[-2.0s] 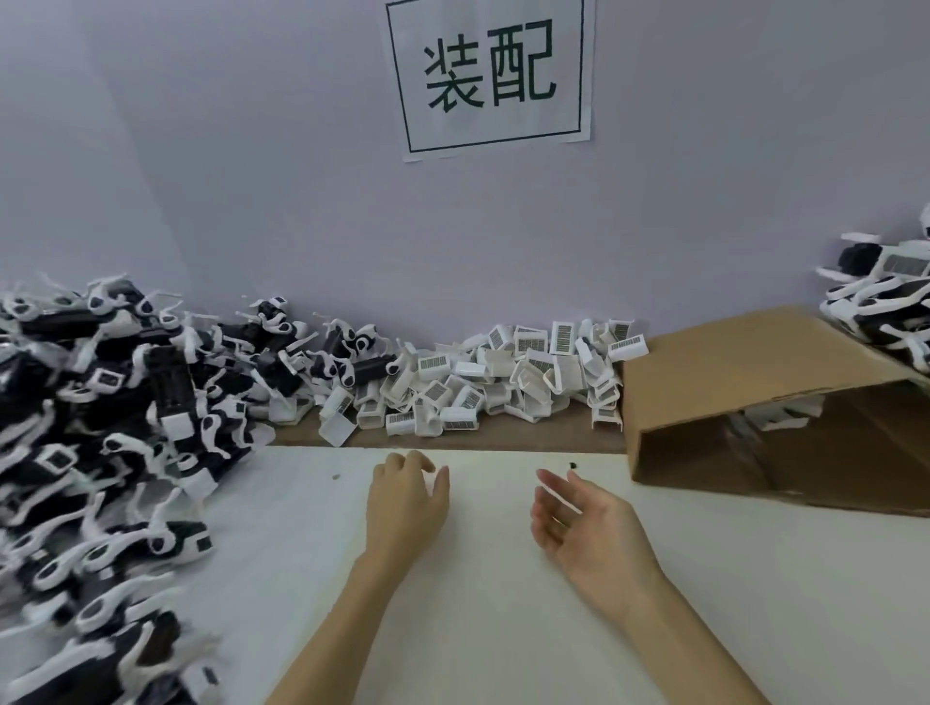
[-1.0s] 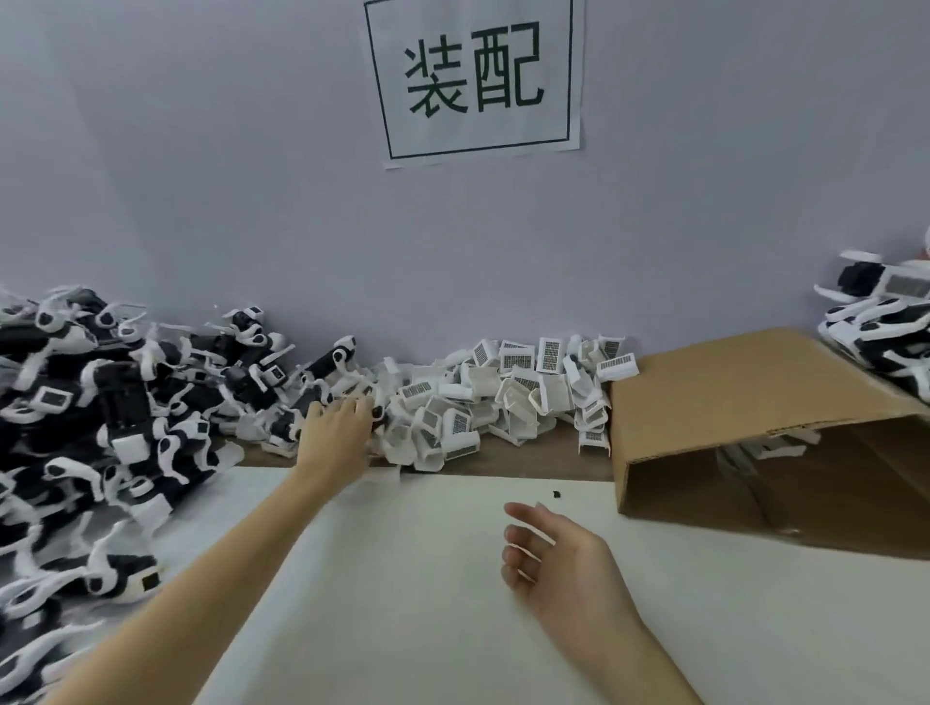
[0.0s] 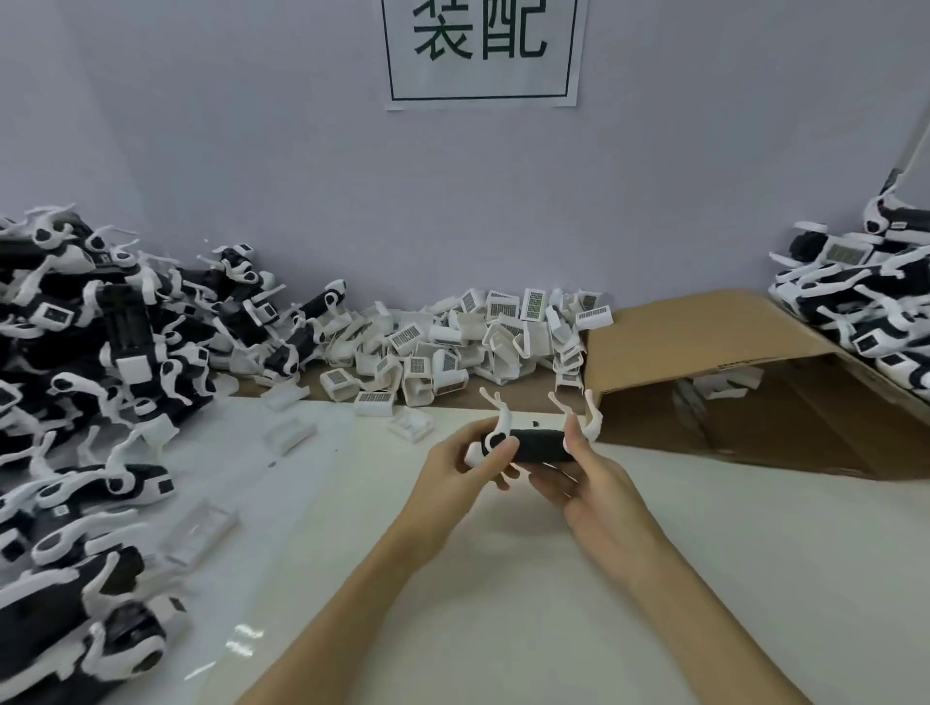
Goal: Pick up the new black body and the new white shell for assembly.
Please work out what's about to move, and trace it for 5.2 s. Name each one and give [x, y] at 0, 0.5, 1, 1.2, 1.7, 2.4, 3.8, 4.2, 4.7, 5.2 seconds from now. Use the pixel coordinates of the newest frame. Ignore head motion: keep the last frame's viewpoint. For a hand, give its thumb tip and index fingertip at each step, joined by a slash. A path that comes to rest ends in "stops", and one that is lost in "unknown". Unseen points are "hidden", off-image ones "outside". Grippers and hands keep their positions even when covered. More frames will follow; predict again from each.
black and white robot dog body: [535, 442] [550, 428] [526, 444] [526, 442] [531, 443] [528, 468] [522, 445] [505, 462] [505, 472] [523, 453]
left hand: [515, 438]/[514, 429] [483, 436]/[500, 427] [497, 435]/[485, 406] [497, 437]/[490, 400] [500, 450]/[484, 384] [563, 496]/[522, 423] [488, 422]/[499, 427] [475, 411]/[494, 444] [486, 420]/[491, 419] [483, 419]/[503, 432]
right hand: [566, 417]/[528, 434] [560, 476]/[568, 401] [570, 434]/[557, 418] [557, 457]/[554, 419] [537, 481]/[547, 422] [537, 503]/[529, 428] [527, 473]/[533, 452] [511, 504]/[546, 401] [525, 467]/[542, 430] [524, 479]/[541, 445]

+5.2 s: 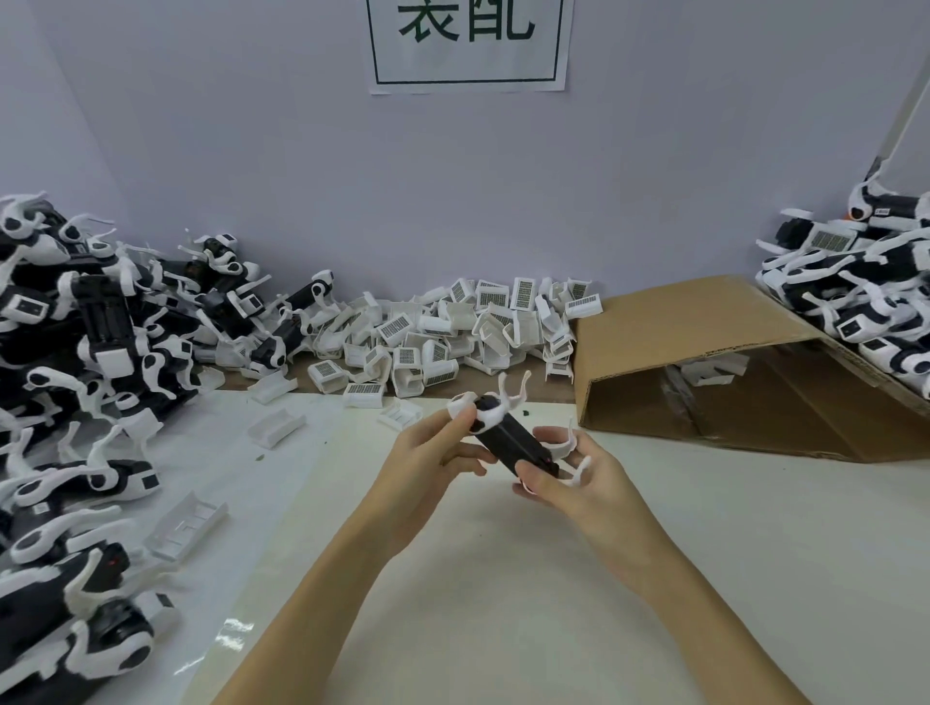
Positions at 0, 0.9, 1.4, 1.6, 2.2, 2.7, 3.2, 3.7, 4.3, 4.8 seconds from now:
black and white robot dog body: [513, 440] [482, 457] [308, 425] [295, 419] [427, 453] [476, 461] [500, 468] [500, 465] [512, 454] [518, 460]
white plastic shell with barcode: [400, 414] [400, 414] [407, 415] [409, 415] [542, 469] [562, 435] [512, 454] [506, 450] [521, 455] [534, 460]
left hand: [473, 408]/[494, 420] [435, 384]/[465, 426] [254, 420]/[302, 411] [244, 416]/[297, 407] [366, 405]/[409, 426] [424, 398]/[450, 426] [476, 418]/[481, 425] [484, 419]/[487, 422] [518, 434]/[517, 425] [508, 437]/[508, 423]
right hand: [514, 467]/[531, 433] [509, 486]/[494, 420] [424, 455]/[408, 428] [411, 445]/[407, 436] [510, 469]/[525, 458] [557, 441]/[557, 402] [525, 463]/[505, 436] [520, 492]/[507, 427] [521, 485]/[519, 421] [512, 476]/[501, 439]

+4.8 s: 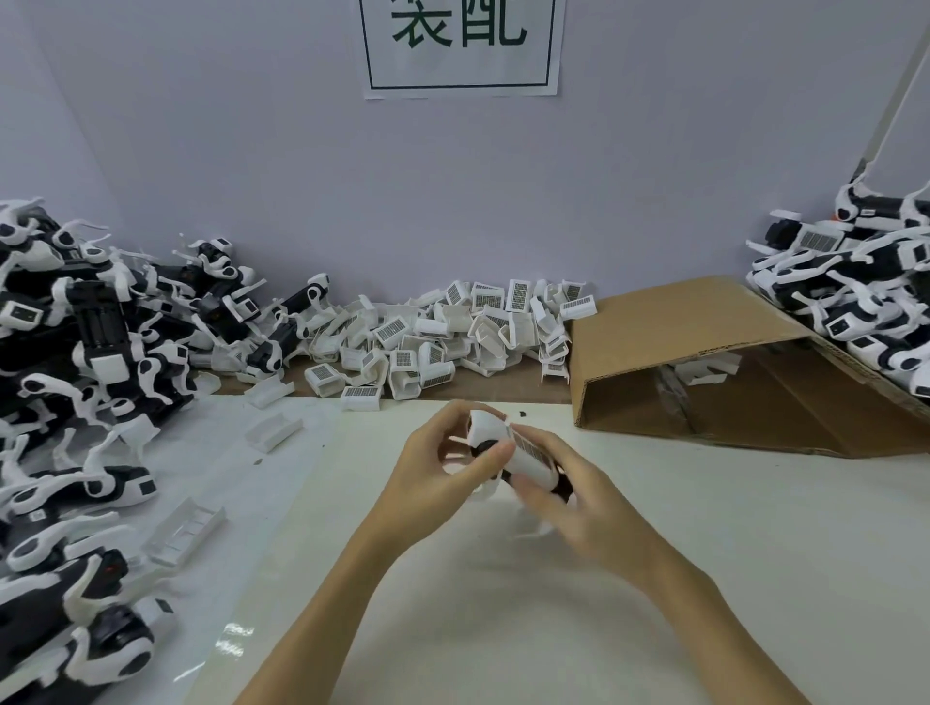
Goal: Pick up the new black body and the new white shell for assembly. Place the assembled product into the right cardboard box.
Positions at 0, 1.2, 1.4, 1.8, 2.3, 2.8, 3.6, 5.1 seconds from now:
black and white robot dog body: [516, 459] [516, 456] [499, 445] [520, 441] [529, 446] [506, 432] outside hidden
black and white robot dog body: [273, 346] [273, 346] [273, 346] [273, 346] [273, 346] [273, 346] [273, 346] [408, 355]
white plastic shell with barcode: [532, 459] [529, 443] [512, 437] [542, 438] [526, 431] [512, 424] hidden hidden
left hand: [506, 437]/[505, 424] [523, 457]/[492, 423] [517, 445]/[461, 426] [544, 464]/[492, 427] [532, 450]/[504, 444] [487, 419]/[477, 418] [391, 392]/[441, 421] [404, 379]/[388, 351]
right hand: [510, 476]/[499, 439] [551, 437]/[520, 435] [517, 468]/[526, 419] [534, 475]/[534, 430] [536, 476]/[529, 430] [529, 449]/[537, 402] [652, 305]/[621, 308] [526, 412]/[499, 415]

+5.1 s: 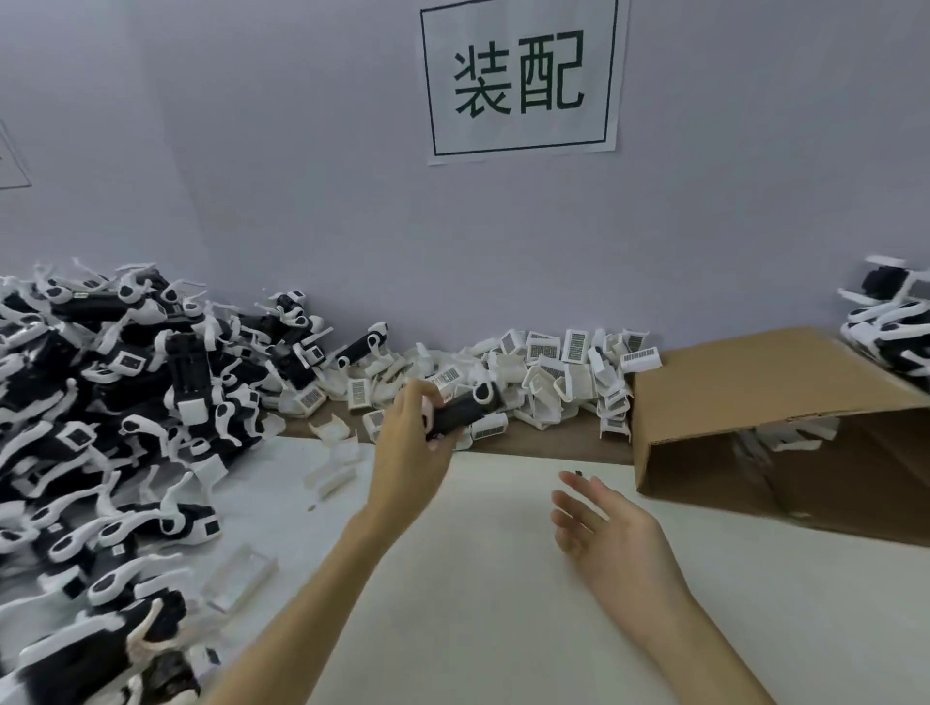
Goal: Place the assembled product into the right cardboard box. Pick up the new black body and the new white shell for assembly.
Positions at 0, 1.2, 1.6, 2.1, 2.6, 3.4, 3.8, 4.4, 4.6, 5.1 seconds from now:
black and white robot dog body: [459, 411] [558, 491] [543, 497] [537, 524] [532, 500] [546, 523] [552, 520] [514, 507] [521, 512] [515, 502]
left hand: [455, 434]/[440, 406] [530, 471]/[515, 455] [521, 509]/[517, 441] [497, 458]/[521, 511] [520, 513]/[505, 434] [569, 558]/[549, 474] [527, 487]/[547, 460] [518, 535]/[494, 462] [527, 551]/[496, 462] [496, 486]/[502, 500]
right hand: [583, 477]/[553, 478] [598, 476]/[579, 467] [626, 464]/[568, 483] [579, 501]/[551, 506] [566, 523]/[563, 473] [554, 543]/[543, 475] [543, 537]/[544, 478] [541, 550]/[556, 470] [551, 541]/[556, 461] [555, 515]/[545, 519]

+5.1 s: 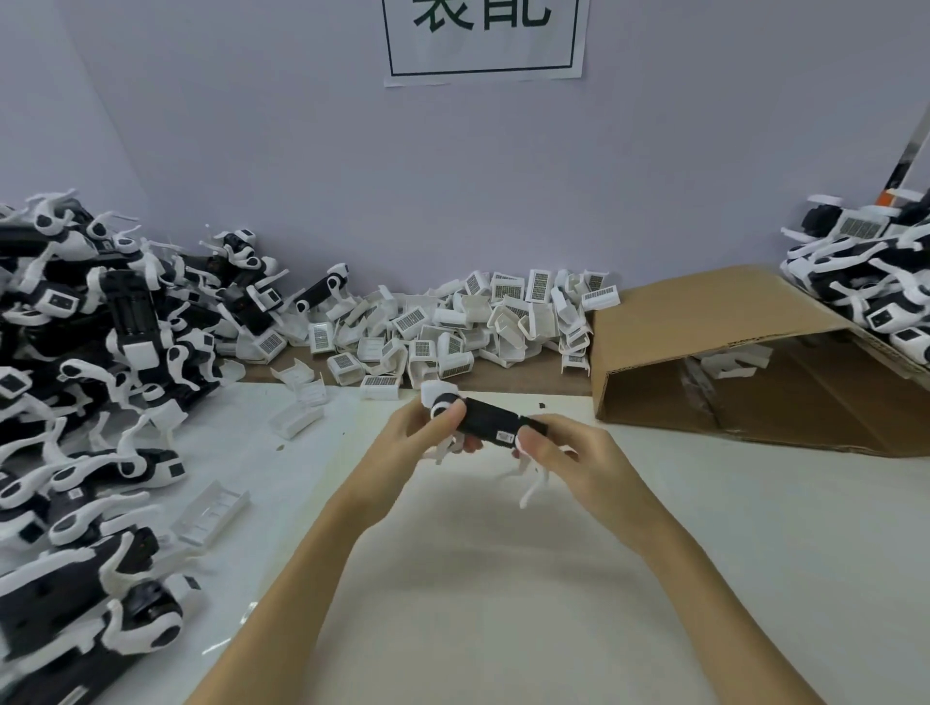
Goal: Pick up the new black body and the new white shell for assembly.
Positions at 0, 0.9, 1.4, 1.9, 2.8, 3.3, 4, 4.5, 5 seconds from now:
black and white robot dog body: [484, 420] [388, 389] [385, 385] [421, 395] [498, 444] [511, 458] [496, 446] [503, 439] [501, 435]
white plastic shell with barcode: hidden hidden [448, 355] [544, 440] [541, 414] [522, 436] [504, 432] [514, 427] [512, 427]
left hand: [464, 410]/[470, 426] [370, 377]/[384, 407] [367, 378]/[384, 407] [407, 377]/[417, 409] [475, 405]/[482, 454] [494, 422]/[496, 438] [485, 408]/[487, 444] [498, 413]/[496, 436] [483, 421]/[483, 419]
right hand: [520, 433]/[511, 439] [481, 410]/[480, 382] [471, 388]/[460, 365] [540, 421]/[539, 409] [565, 409]/[537, 399] [541, 418]/[528, 417] [490, 465]/[499, 410] [501, 456]/[506, 403] [499, 445]/[497, 414]

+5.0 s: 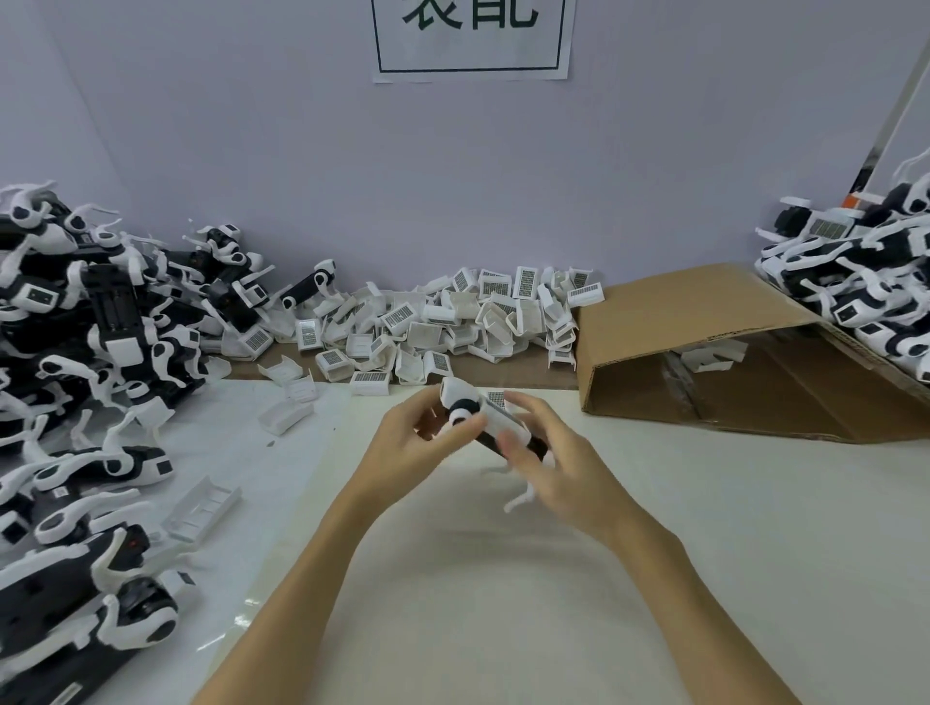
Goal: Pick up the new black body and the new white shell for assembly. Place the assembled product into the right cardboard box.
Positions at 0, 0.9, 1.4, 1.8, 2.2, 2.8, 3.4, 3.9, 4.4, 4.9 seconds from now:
black and white robot dog body: [494, 426] [496, 440] [486, 426] [490, 427] [500, 414] [509, 422] [489, 415] [915, 204] hidden hidden
white plastic shell with barcode: [504, 419] [503, 438] [499, 423] [504, 419] [521, 412] [504, 405] [488, 398] hidden hidden hidden
left hand: [477, 412]/[475, 411] [507, 439]/[496, 398] [496, 433]/[455, 418] [505, 434]/[465, 418] [519, 432]/[479, 411] [479, 382]/[479, 416] [426, 361]/[464, 394] [393, 373]/[441, 397] [316, 367]/[266, 336] [203, 354]/[173, 285]
right hand: [493, 435]/[489, 407] [520, 432]/[516, 444] [496, 438]/[494, 404] [503, 449]/[509, 392] [515, 440]/[514, 384] [511, 446]/[506, 391] [499, 420]/[500, 422] [600, 322]/[545, 349] [528, 402]/[494, 415] [511, 412]/[481, 426]

